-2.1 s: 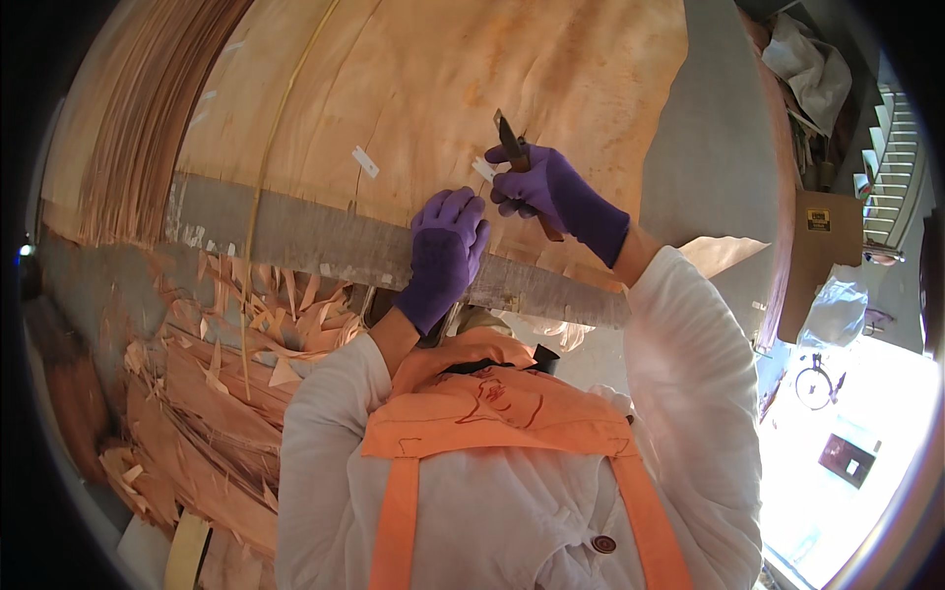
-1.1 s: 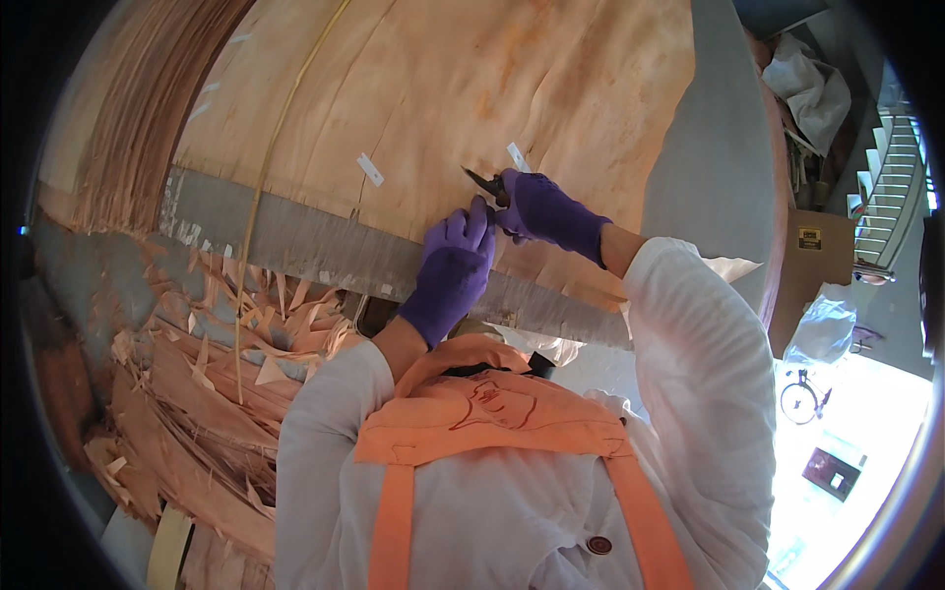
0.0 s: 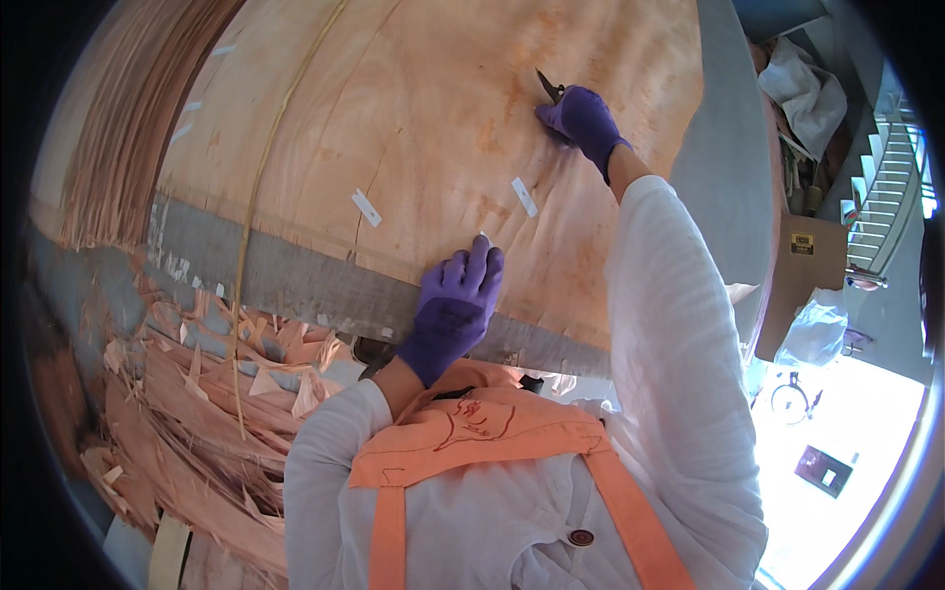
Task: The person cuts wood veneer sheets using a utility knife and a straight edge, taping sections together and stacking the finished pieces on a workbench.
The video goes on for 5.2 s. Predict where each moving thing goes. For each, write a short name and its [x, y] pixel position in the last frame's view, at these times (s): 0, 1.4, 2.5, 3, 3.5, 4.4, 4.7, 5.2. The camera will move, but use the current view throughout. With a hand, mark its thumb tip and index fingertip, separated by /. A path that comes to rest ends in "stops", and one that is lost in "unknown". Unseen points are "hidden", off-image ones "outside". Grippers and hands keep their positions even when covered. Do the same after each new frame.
utility knife with brown handle: [555, 94] [673, 220] [600, 424] [548, 381] [522, 395] [519, 401] [514, 462] [536, 471]
large cracked veneer sheet: [450, 133] [580, 108] [462, 172] stops
long white tape strip: hidden hidden hidden hidden hidden [530, 362] [506, 427] [492, 431]
left hand: [486, 286]/[494, 251] [600, 352]/[627, 329] [394, 451]/[396, 436] [421, 445]/[420, 431] [402, 442]/[409, 434] [406, 456]/[412, 442] [506, 434]/[506, 421] [490, 430]/[494, 430]
right hand: [546, 114]/[555, 124] [665, 232]/[671, 225] [586, 420]/[583, 409] [534, 379]/[533, 362] [514, 381]/[512, 367] [515, 391]/[512, 382] [504, 456]/[497, 447] [532, 461]/[524, 453]

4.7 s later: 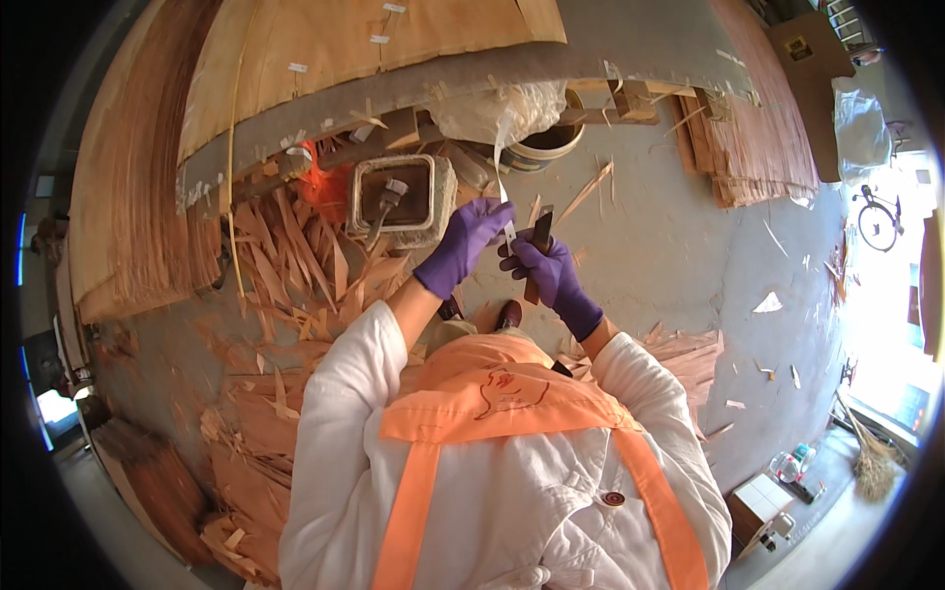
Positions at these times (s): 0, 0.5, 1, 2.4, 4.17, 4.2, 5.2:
utility knife with brown handle: [539, 251] [581, 264] [559, 274] [441, 192] [680, 42] [684, 39] outside
long white tape strip: [503, 204] [487, 210] [534, 255] [400, 219] [607, 56] [597, 43] outside
small glue brush: [387, 204] [387, 204] [387, 204] [349, 199] [432, 123] [432, 123] hidden
left hand: [505, 209]/[506, 205] [481, 206]/[492, 213] [502, 286]/[504, 271] [360, 240]/[353, 213] [593, 64]/[593, 71] [595, 59]/[596, 67] outside
right hand: [519, 242]/[511, 241] [565, 248]/[555, 246] [548, 250]/[533, 246] [423, 200]/[426, 200] [651, 48]/[641, 23] [658, 43]/[647, 19] outside

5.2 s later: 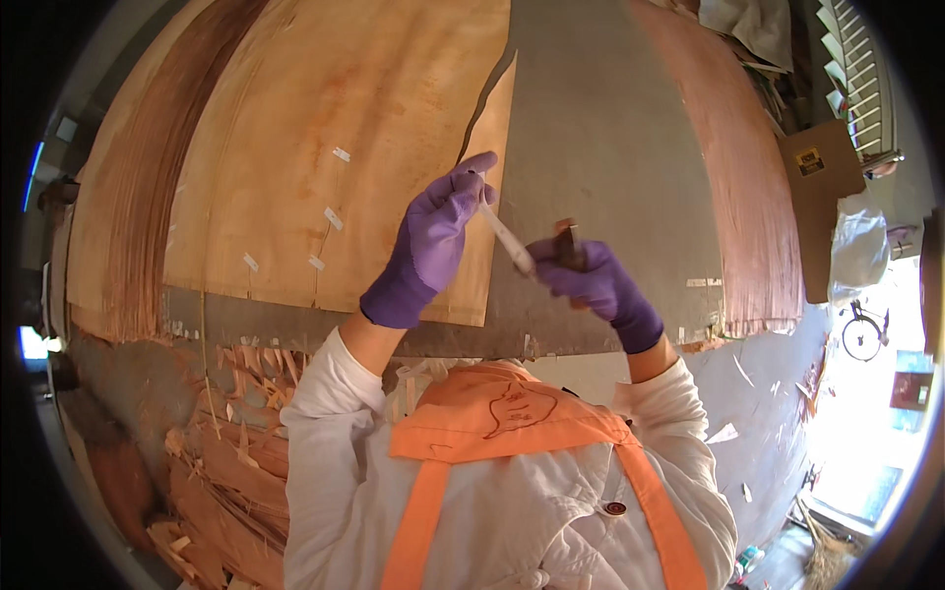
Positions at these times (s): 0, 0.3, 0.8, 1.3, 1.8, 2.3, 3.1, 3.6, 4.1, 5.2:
utility knife with brown handle: [570, 251] [624, 158] [566, 223] [567, 232] [530, 227] [526, 218] [498, 234] [498, 228] [554, 165] [529, 134]
large cracked veneer sheet: [354, 133] [354, 133] [354, 133] [354, 133] [355, 170] [356, 174] [350, 180] [355, 165] stops
long white tape strip: [505, 236] [537, 215] [550, 248] [524, 230] [509, 234] [505, 230] [478, 248] [476, 243] [532, 174] [512, 145]
left hand: [472, 192]/[490, 173] [548, 227]/[553, 227] [545, 232]/[551, 230] [454, 158]/[466, 144] [467, 283]/[462, 249] [469, 281]/[460, 248] [455, 271]/[456, 242] [455, 266]/[451, 229] [446, 249]/[450, 227] [468, 151]/[469, 135]
right hand: [548, 260]/[535, 246] [599, 158]/[574, 137] [559, 242]/[526, 242] [547, 231]/[538, 235] [506, 218]/[505, 223] [499, 217]/[501, 221] [472, 233]/[474, 242] [487, 244]/[494, 252] [528, 160]/[525, 167] [506, 129]/[505, 135]

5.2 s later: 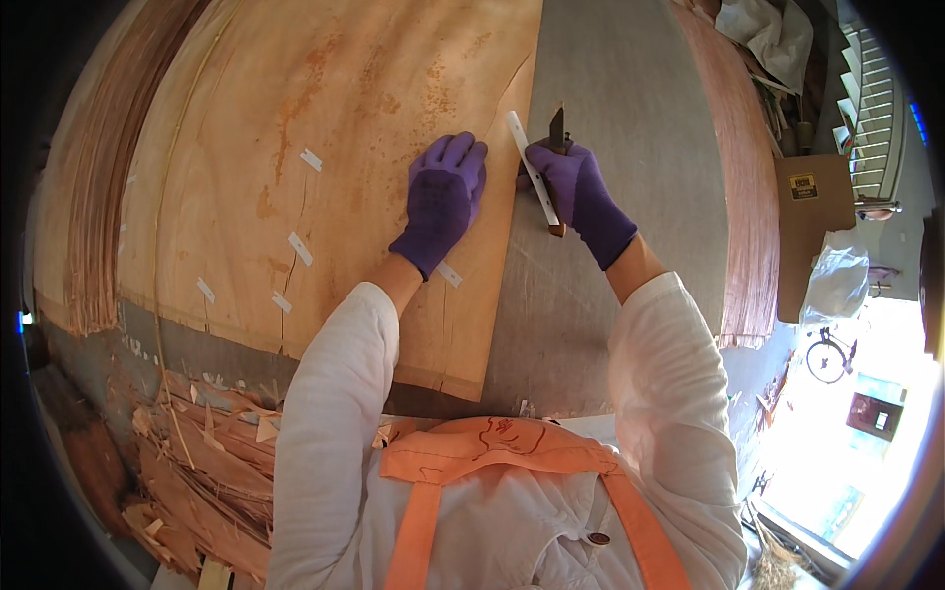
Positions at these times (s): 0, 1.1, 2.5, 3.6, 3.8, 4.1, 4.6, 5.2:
utility knife with brown handle: [557, 159] [527, 135] [555, 87] [664, 180] [679, 232] [588, 285] [267, 452] [94, 426]
long white tape strip: [533, 170] [513, 161] [524, 69] [632, 170] [648, 218] [542, 283] [258, 445] [102, 432]
left hand: [478, 168]/[481, 148] [473, 167]/[484, 134] [513, 91]/[522, 72] [536, 127]/[546, 91] [498, 279]/[505, 235] [378, 469]/[368, 449] [300, 526]/[292, 514] [171, 475]/[165, 466]
right hand: [529, 149]/[525, 154] [526, 162]/[536, 168] [523, 83]/[527, 85] [642, 176]/[645, 168] [656, 222]/[657, 208] [557, 289]/[553, 265] [259, 455]/[249, 431] [99, 433]/[99, 425]

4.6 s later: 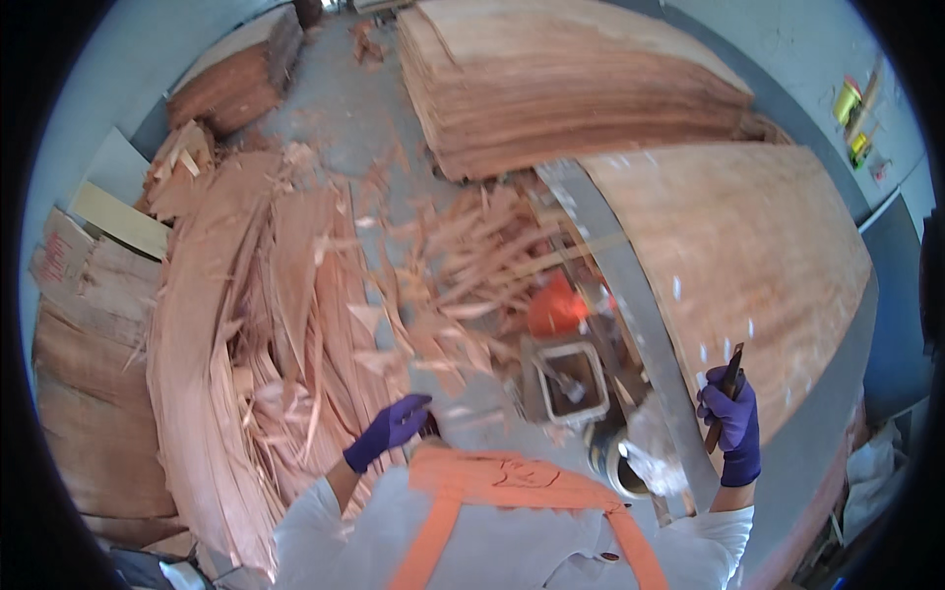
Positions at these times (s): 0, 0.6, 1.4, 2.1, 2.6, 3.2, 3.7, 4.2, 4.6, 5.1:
utility knife with brown handle: [725, 392] [537, 141] [602, 87] [677, 97] [727, 113] [764, 132] [777, 145] [775, 148] [774, 141] [775, 139]
long white tape strip: [701, 382] [517, 147] [593, 87] [667, 94] [721, 110] [759, 129] [771, 142] [770, 146] [769, 139] [768, 137]
left hand: [424, 413]/[430, 400] [356, 214]/[363, 205] [402, 149]/[405, 148] [599, 102]/[603, 107] [680, 109]/[685, 113] [737, 129]/[742, 128] [762, 144]/[766, 141] [762, 146]/[767, 144] [765, 139]/[765, 143] [765, 135]/[768, 140]
right hand: [706, 386]/[710, 374] [519, 143]/[522, 143] [593, 82]/[598, 89] [669, 93]/[670, 96] [723, 109]/[723, 113] [761, 128]/[763, 133] [773, 141]/[774, 146] [771, 145]/[774, 149] [770, 139]/[773, 142] [770, 136]/[772, 140]

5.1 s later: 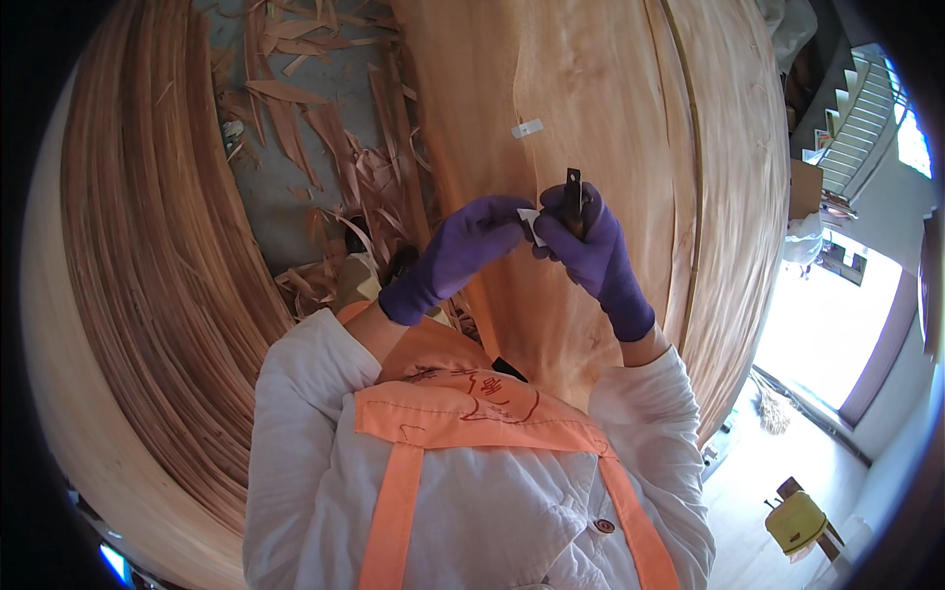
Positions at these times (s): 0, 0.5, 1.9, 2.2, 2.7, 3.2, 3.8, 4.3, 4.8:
utility knife with brown handle: [573, 206] [568, 248] [611, 173] [596, 173] [604, 171] [611, 175] [536, 164] [555, 178] [618, 315]
large cracked veneer sheet: [635, 177] [635, 177] [635, 177] [635, 177] [636, 152] [642, 153] [643, 168] [644, 184] [652, 217]
long white tape strip: [530, 223] [530, 253] [581, 179] [562, 174] [573, 176] [581, 178] [552, 181] [528, 184] [519, 177]
left hand: [513, 229]/[529, 206] [501, 228]/[515, 212] [524, 228]/[537, 201] [527, 227]/[535, 196] [516, 199]/[509, 193] [514, 198]/[510, 197] [513, 198]/[510, 199] [509, 199]/[505, 201] [538, 247]/[554, 200]
right hand: [543, 220]/[548, 202] [542, 251]/[543, 237] [591, 182]/[599, 172] [575, 180]/[585, 169] [585, 180]/[593, 170] [590, 180]/[598, 171] [529, 180]/[550, 168] [548, 199]/[577, 188] [605, 315]/[611, 303]

